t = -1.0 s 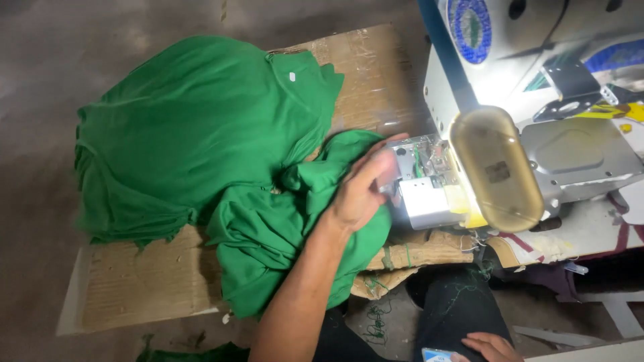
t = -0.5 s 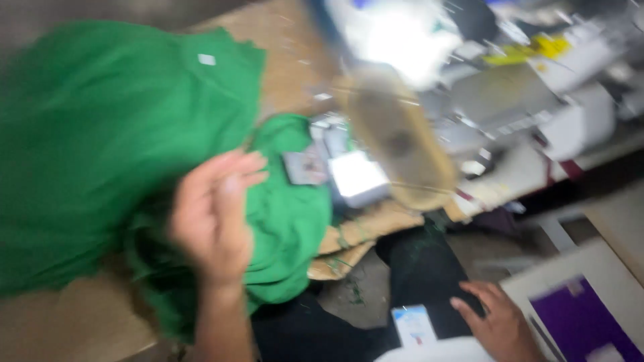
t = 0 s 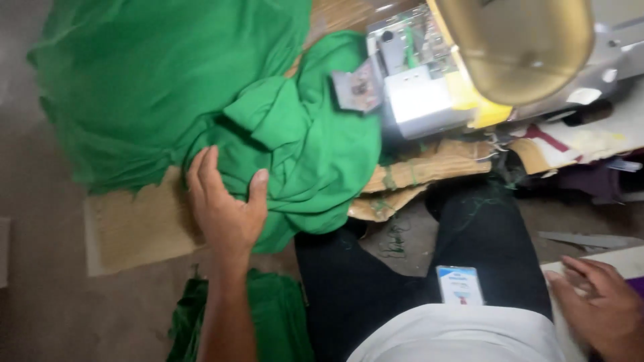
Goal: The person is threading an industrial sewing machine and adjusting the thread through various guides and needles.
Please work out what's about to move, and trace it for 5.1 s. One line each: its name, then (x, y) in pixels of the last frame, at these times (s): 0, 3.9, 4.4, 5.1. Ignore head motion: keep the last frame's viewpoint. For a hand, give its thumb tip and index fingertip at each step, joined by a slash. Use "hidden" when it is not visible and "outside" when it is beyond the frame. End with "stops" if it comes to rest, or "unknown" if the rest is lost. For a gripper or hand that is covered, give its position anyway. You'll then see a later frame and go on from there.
green T-shirt: (292, 151) (348, 297) (274, 333) (235, 312)
left hand: (263, 173)/(217, 150) outside outside/(213, 354) (356, 216)/(349, 201)

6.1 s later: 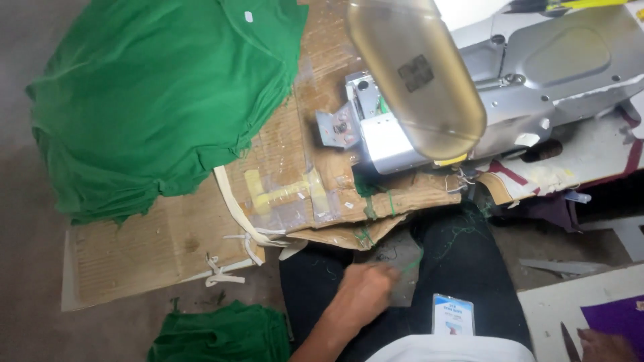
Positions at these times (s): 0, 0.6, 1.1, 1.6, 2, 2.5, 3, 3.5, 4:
metal tweezers: (563, 321) (491, 265) (391, 266) (461, 252) (406, 268) (345, 164) (360, 124) (376, 84) hidden
small green fabric scrap: (382, 105) (382, 105) (393, 97) (316, 175) hidden hidden hidden hidden hidden
left hand: (381, 289)/(385, 287) (472, 267)/(430, 280) (384, 82)/(394, 59) (227, 150)/(264, 147) (389, 260)/(398, 257) (327, 192)/(344, 164) (350, 113)/(351, 118) (364, 108)/(358, 119) (354, 124)/(360, 123)
right hand: (591, 327)/(569, 327) (532, 322)/(523, 303) (418, 315)/(413, 296) (474, 270)/(482, 266) (414, 313)/(416, 297) (404, 284)/(412, 280) (456, 243)/(460, 231) stops

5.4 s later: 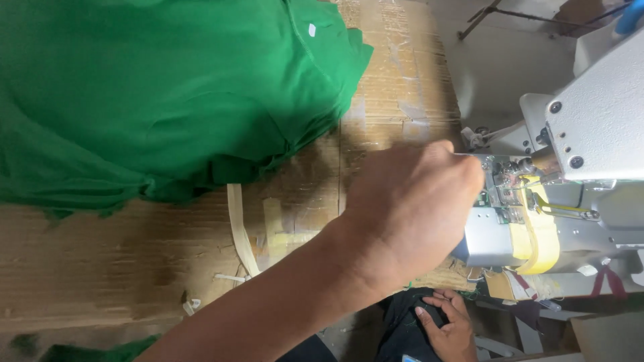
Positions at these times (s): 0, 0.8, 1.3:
left hand: (448, 189)/(447, 202) (472, 202)/(483, 197) (375, 186)/(377, 196)

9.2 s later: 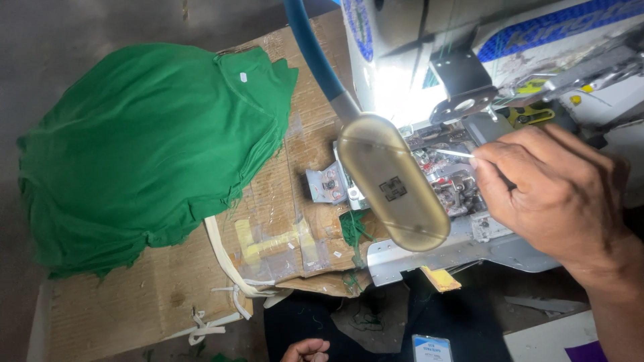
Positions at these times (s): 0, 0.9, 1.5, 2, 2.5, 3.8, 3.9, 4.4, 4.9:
metal tweezers: (461, 155) (465, 156) (467, 159) (481, 172) (474, 164) (522, 192) (515, 191) (476, 150) (504, 168)
right hand: (485, 147)/(480, 157) (494, 148)/(488, 160) (489, 152)/(489, 159) (506, 169)/(507, 172) (483, 165)/(486, 162) (530, 198)/(541, 195) (521, 197)/(533, 192) (450, 175)/(462, 133) (476, 155)/(509, 169)

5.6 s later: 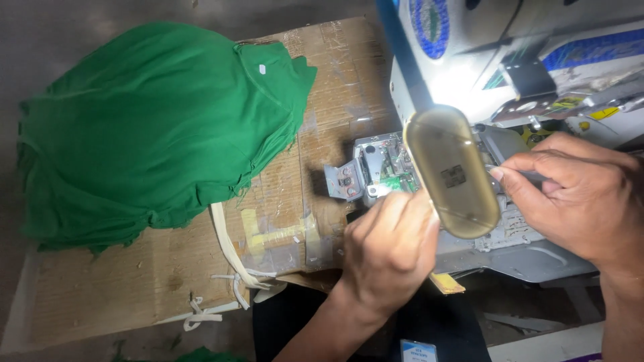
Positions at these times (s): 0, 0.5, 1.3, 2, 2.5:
metal tweezers: (508, 171) (495, 166) hidden hidden hidden
green sewing thread: hidden hidden hidden (410, 218) (371, 221)
left hand: (428, 209)/(427, 210) (432, 173)/(437, 169) (449, 322)/(452, 330) (385, 243)/(397, 226) (354, 245)/(370, 240)
right hand: (504, 160)/(506, 169) (506, 162)/(513, 166) (447, 280)/(430, 257) (448, 347)/(415, 327) outside

